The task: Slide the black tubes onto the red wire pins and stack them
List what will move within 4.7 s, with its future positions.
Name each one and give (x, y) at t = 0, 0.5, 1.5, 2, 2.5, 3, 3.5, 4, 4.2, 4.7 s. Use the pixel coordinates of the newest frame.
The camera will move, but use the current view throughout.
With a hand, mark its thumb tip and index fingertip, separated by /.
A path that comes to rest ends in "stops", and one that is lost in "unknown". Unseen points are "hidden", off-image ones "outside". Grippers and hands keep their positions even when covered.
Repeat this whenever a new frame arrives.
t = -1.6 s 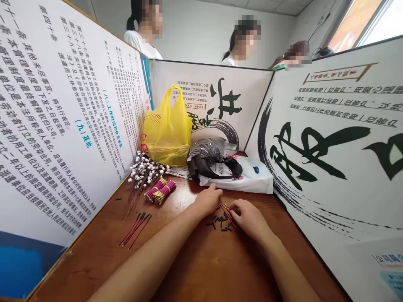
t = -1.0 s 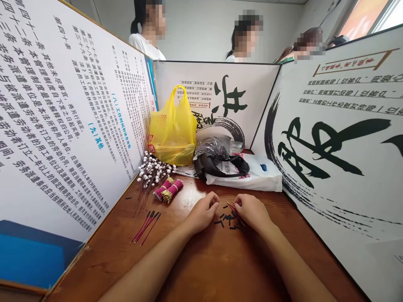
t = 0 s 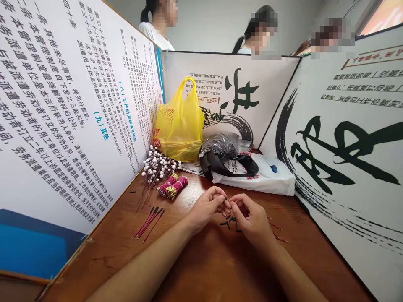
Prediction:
right hand: (231, 203)/(229, 205) (228, 204)/(226, 213) (227, 204)/(224, 213) (227, 203)/(223, 214) (225, 205)/(219, 213) (226, 205)/(222, 214) (225, 206)/(220, 214) stops

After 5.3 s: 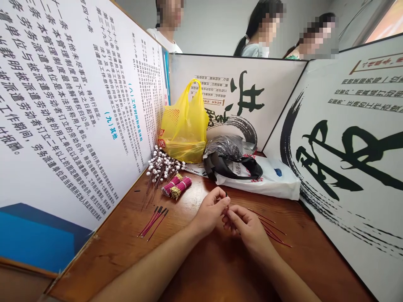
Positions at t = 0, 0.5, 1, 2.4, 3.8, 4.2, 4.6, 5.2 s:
left hand: (233, 200)/(225, 202) (234, 201)/(226, 203) (228, 196)/(228, 190) (231, 200)/(229, 196) (226, 199)/(228, 200) (222, 197)/(228, 197) (222, 197)/(227, 197) (222, 199)/(231, 200)
right hand: (226, 210)/(223, 219) (227, 210)/(223, 219) (227, 210)/(223, 217) (229, 209)/(224, 217) (233, 206)/(230, 213) (235, 207)/(232, 214) (235, 206)/(232, 214) (233, 208)/(234, 218)

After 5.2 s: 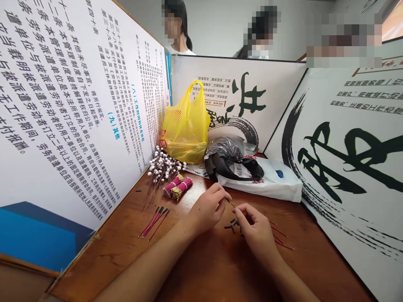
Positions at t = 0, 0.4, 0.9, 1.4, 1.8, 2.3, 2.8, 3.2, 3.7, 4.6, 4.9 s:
bunch of red wire pins: (276, 234) (274, 233) (274, 233) (273, 232) (273, 232) (273, 232) (272, 231) (248, 218) (243, 217) (252, 221) (251, 221)
short black tube: hidden (228, 198) (230, 199) (231, 200) (231, 201) (233, 201) (230, 200) hidden hidden (140, 203) (140, 203)
left hand: (224, 200)/(232, 201) (228, 202)/(234, 200) (232, 203)/(232, 196) (233, 204)/(232, 197) (231, 204)/(231, 199) (234, 210)/(232, 208) (232, 205)/(228, 204) (226, 213)/(222, 216) (154, 192)/(150, 197) (237, 224)/(239, 222) (238, 227)/(240, 224)
right hand: (235, 209)/(235, 219) (231, 212)/(231, 220) (230, 212)/(228, 219) (228, 212)/(228, 220) (229, 213)/(229, 221) (230, 211)/(228, 219) (227, 213)/(228, 226) (241, 207)/(244, 218) (238, 210)/(240, 219) (256, 202)/(251, 207) (252, 207)/(246, 210)

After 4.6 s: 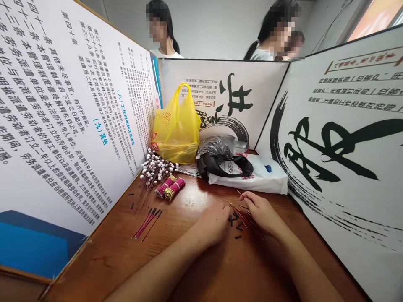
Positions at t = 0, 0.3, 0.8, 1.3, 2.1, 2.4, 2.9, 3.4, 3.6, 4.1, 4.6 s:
bunch of red wire pins: (241, 216) (240, 216) (240, 216) (239, 216) (263, 228) (264, 228) (263, 227) (262, 227) (262, 226) (238, 215) (239, 215)
left hand: (227, 220)/(229, 218) (228, 222)/(230, 219) (222, 210)/(228, 210) (223, 193)/(220, 191) (224, 192)/(221, 190) (226, 195)/(224, 194) (225, 195)/(225, 195) (221, 195)/(225, 191) (224, 198)/(224, 194) (218, 207)/(221, 205) (231, 223)/(230, 218)
right hand: (244, 198)/(240, 203) (241, 203)/(236, 205) (239, 206)/(237, 206) (234, 196)/(234, 202) (225, 202)/(225, 206) (226, 200)/(224, 206) (225, 200)/(223, 205) (222, 202)/(222, 207) (222, 202)/(223, 208) (231, 199)/(234, 204) (237, 207)/(239, 213)

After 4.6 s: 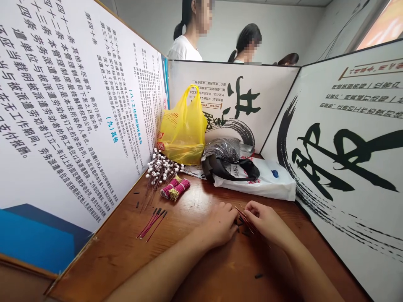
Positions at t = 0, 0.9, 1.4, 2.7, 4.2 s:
bunch of red wire pins: (246, 220) (276, 234) (277, 234) (273, 234) (273, 234)
left hand: (237, 227)/(236, 222) (233, 200)/(228, 202) (230, 201)/(228, 202) (233, 207)/(234, 200) (235, 203)/(233, 197)
right hand: (244, 211)/(246, 217) (233, 209)/(234, 216) (234, 210)/(235, 215) (232, 209)/(233, 217) (231, 206)/(230, 211)

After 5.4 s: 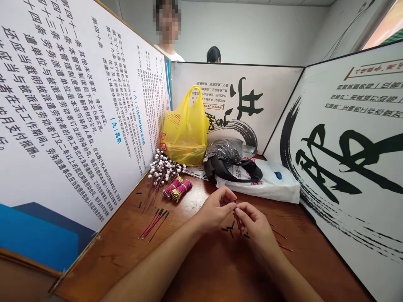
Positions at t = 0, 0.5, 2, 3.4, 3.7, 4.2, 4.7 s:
bunch of red wire pins: (277, 237) (277, 236) (275, 236) (273, 232) (255, 225) (260, 228) (254, 225)
short black tube: (236, 204) hidden hidden (223, 196) hidden hidden hidden
left hand: (240, 206)/(235, 200) (239, 206)/(235, 204) (235, 205)/(234, 205) (226, 188)/(222, 192) (225, 198)/(223, 202) (231, 216)/(230, 219) (231, 219)/(233, 220)
right hand: (234, 208)/(235, 216) (234, 209)/(232, 214) (233, 210)/(229, 213) (228, 219)/(234, 237) (250, 207)/(247, 216) (271, 201)/(269, 198) (255, 214)/(255, 217)

